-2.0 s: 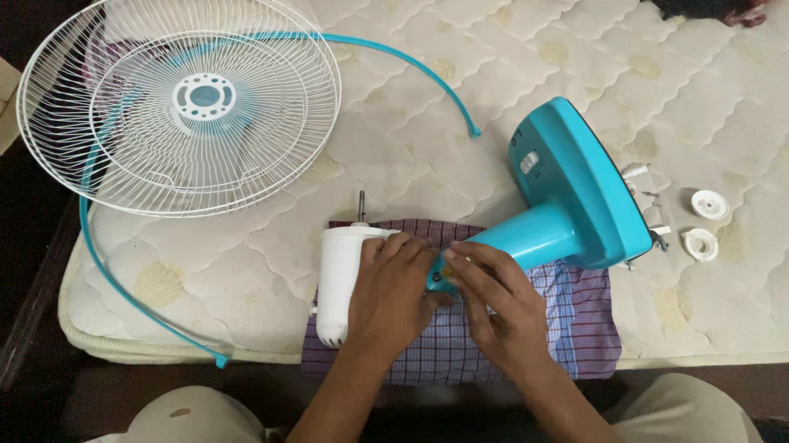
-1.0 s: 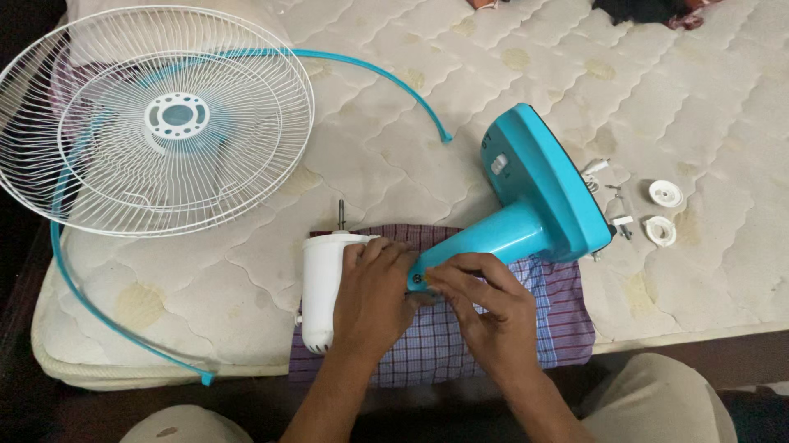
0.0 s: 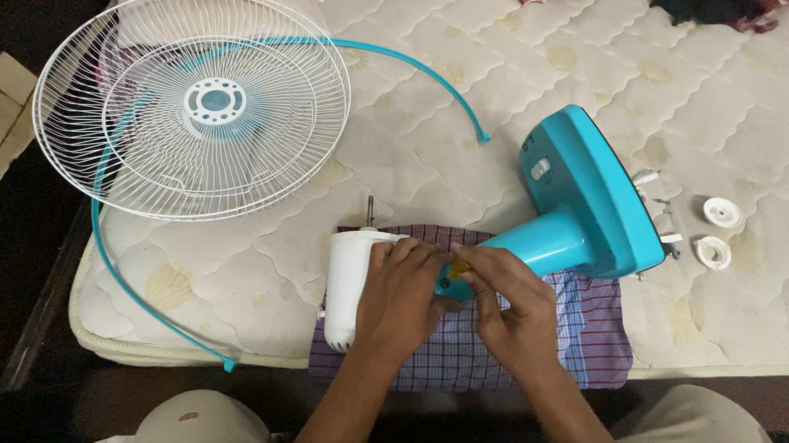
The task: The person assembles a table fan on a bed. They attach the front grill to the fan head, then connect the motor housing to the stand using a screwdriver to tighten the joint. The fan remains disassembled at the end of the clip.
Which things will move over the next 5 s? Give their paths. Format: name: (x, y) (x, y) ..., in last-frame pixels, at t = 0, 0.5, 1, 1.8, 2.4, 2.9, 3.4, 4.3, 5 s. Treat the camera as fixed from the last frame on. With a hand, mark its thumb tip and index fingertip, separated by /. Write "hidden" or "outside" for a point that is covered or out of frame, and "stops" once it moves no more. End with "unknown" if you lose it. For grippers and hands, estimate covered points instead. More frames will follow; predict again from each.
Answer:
left hand: (454, 309)/(447, 256) (454, 310)/(443, 262) (453, 310)/(438, 265) (453, 307)/(441, 264) (451, 310)/(438, 265) (454, 312)/(439, 267) (453, 312)/(440, 266) (462, 286)/(447, 264) (463, 283)/(448, 263)
right hand: (464, 273)/(458, 243) (469, 275)/(465, 242) (460, 281)/(458, 246) (461, 281)/(458, 249) (464, 275)/(460, 242) (465, 274)/(460, 243) (458, 280)/(454, 250) (459, 306)/(460, 311) (455, 304)/(456, 309)

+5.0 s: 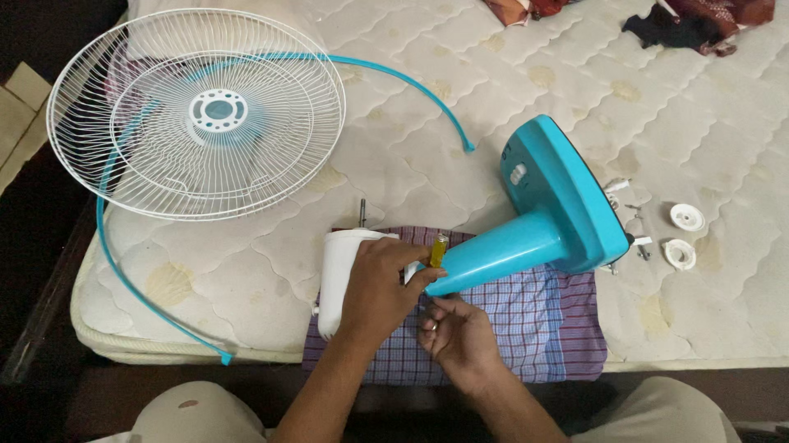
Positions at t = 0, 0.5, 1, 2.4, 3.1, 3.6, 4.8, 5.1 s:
yellow-handled screwdriver: (438, 253) (434, 254) (422, 254) (420, 259) stops
left hand: (445, 274)/(432, 256) (446, 271)/(433, 246) (438, 262)/(432, 224) (441, 272)/(428, 250) (425, 266)/(431, 228) (440, 269)/(431, 255) (437, 267)/(430, 252) (434, 268)/(428, 250)
right hand: (439, 298)/(441, 303) (457, 277)/(438, 289) (458, 273)/(440, 293) (458, 272)/(436, 293) (459, 272)/(436, 297) (458, 274)/(436, 292) (452, 269)/(440, 293) (451, 269)/(440, 295)

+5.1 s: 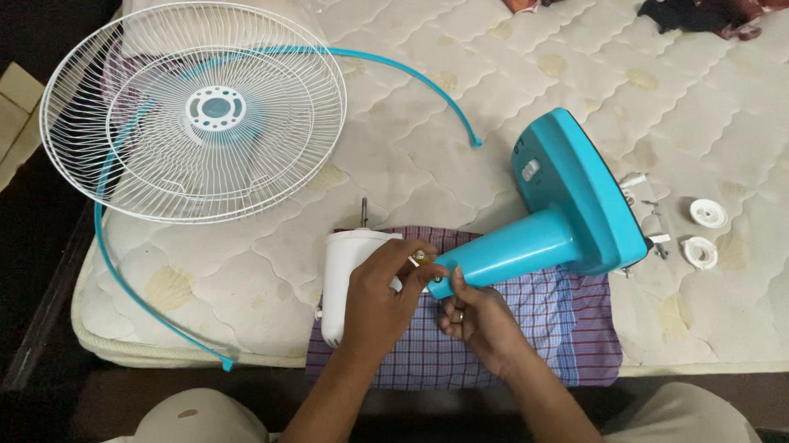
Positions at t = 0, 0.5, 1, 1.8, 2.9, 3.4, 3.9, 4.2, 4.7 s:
yellow-handled screwdriver: (422, 258) (423, 258) (431, 257) (437, 258) (462, 267) (485, 293) (454, 264) (455, 262) (466, 262)
left hand: (439, 268)/(433, 249) (436, 269)/(433, 248) (424, 265)/(437, 232) (437, 269)/(444, 241) (437, 273)/(452, 248) (441, 296)/(464, 277) (417, 270)/(437, 253) (425, 268)/(434, 255) (436, 274)/(443, 259)
right hand: (457, 267)/(446, 294) (455, 268)/(445, 289) (453, 267)/(443, 285) (455, 270)/(446, 288) (453, 276)/(446, 289) (455, 286)/(447, 292) (450, 272)/(441, 290) (447, 286)/(450, 311) (469, 271)/(467, 252)

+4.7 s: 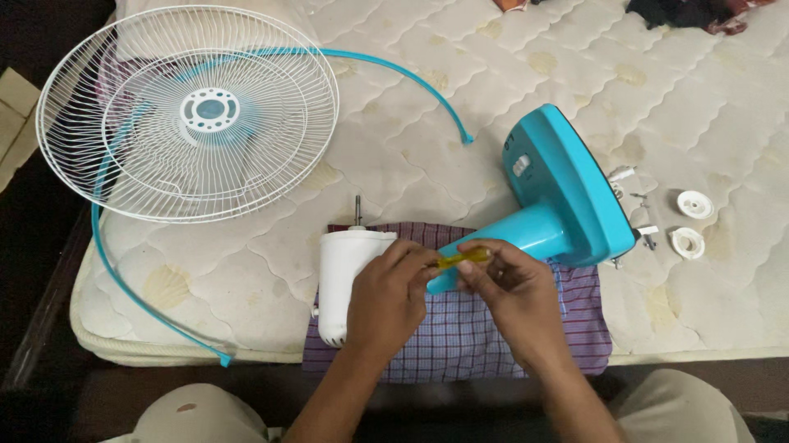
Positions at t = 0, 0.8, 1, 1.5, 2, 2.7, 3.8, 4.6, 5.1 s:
yellow-handled screwdriver: (456, 258) (456, 261) (453, 265) (446, 263) (433, 267) (449, 303) hidden (449, 281) (437, 285)
left hand: (427, 271)/(433, 256) (420, 293)/(425, 290) (414, 289)/(430, 290) (415, 286)/(436, 278) (412, 284)/(435, 278) (420, 294)/(436, 284) stops
right hand: (460, 267)/(457, 249) (457, 265)/(462, 246) (450, 269)/(454, 249) (442, 275)/(447, 236) (430, 279)/(432, 251) (450, 315)/(447, 292) (430, 298)/(426, 273) (446, 292)/(447, 259) (443, 291)/(434, 269)

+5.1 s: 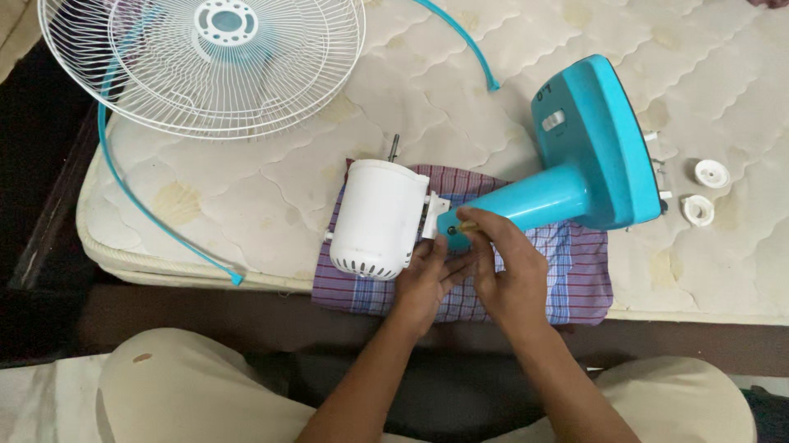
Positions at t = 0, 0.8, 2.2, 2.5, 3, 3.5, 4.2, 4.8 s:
yellow-handled screwdriver: (466, 226) (463, 233) (469, 225) (468, 223) (464, 229) (466, 229) (471, 228) (504, 217)
right hand: (471, 234)/(467, 209) (466, 240)/(466, 219) (474, 236)/(469, 208) (477, 234)/(471, 202) (467, 237)/(464, 211) (472, 240)/(466, 215) (476, 237)/(470, 210) (517, 223)/(526, 190)

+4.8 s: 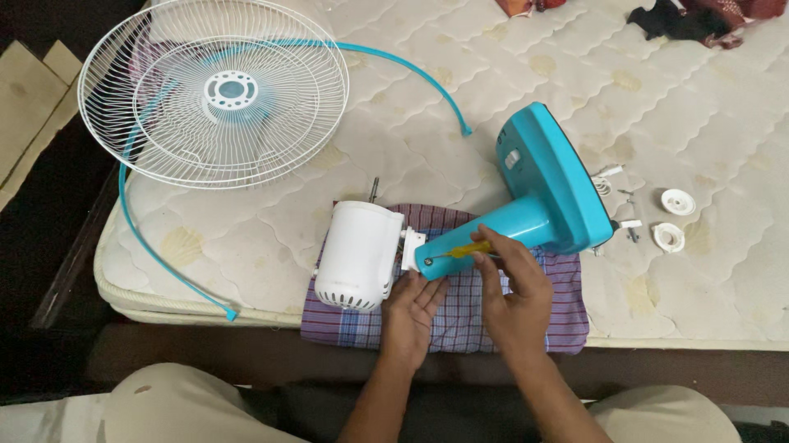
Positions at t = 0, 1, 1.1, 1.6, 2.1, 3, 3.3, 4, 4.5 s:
yellow-handled screwdriver: (465, 251) (489, 286) (483, 288) (485, 280) (484, 280) (434, 267) (465, 268) (481, 314) (481, 311)
turquoise fan stand with white motor: (502, 230) (504, 231) (506, 229) (514, 212) (508, 227) (510, 230) stops
long metal pivot bolt: (428, 261) (428, 261) (428, 261) (428, 261) (428, 261) hidden hidden (433, 291) (436, 285)
left hand: (411, 275)/(425, 265) (422, 288)/(425, 271) (421, 288)/(426, 272) (416, 277)/(425, 269) (412, 269)/(426, 269) (411, 273)/(428, 266) (412, 280)/(429, 285) (399, 294)/(406, 296) (400, 284)/(417, 282)
right hand: (478, 256)/(482, 226) (474, 268)/(474, 283) (466, 273)/(464, 285) (472, 275)/(462, 257) (476, 267)/(468, 282) (419, 277)/(430, 252) (445, 255)/(446, 253) (447, 300)/(443, 290) (446, 299)/(443, 291)

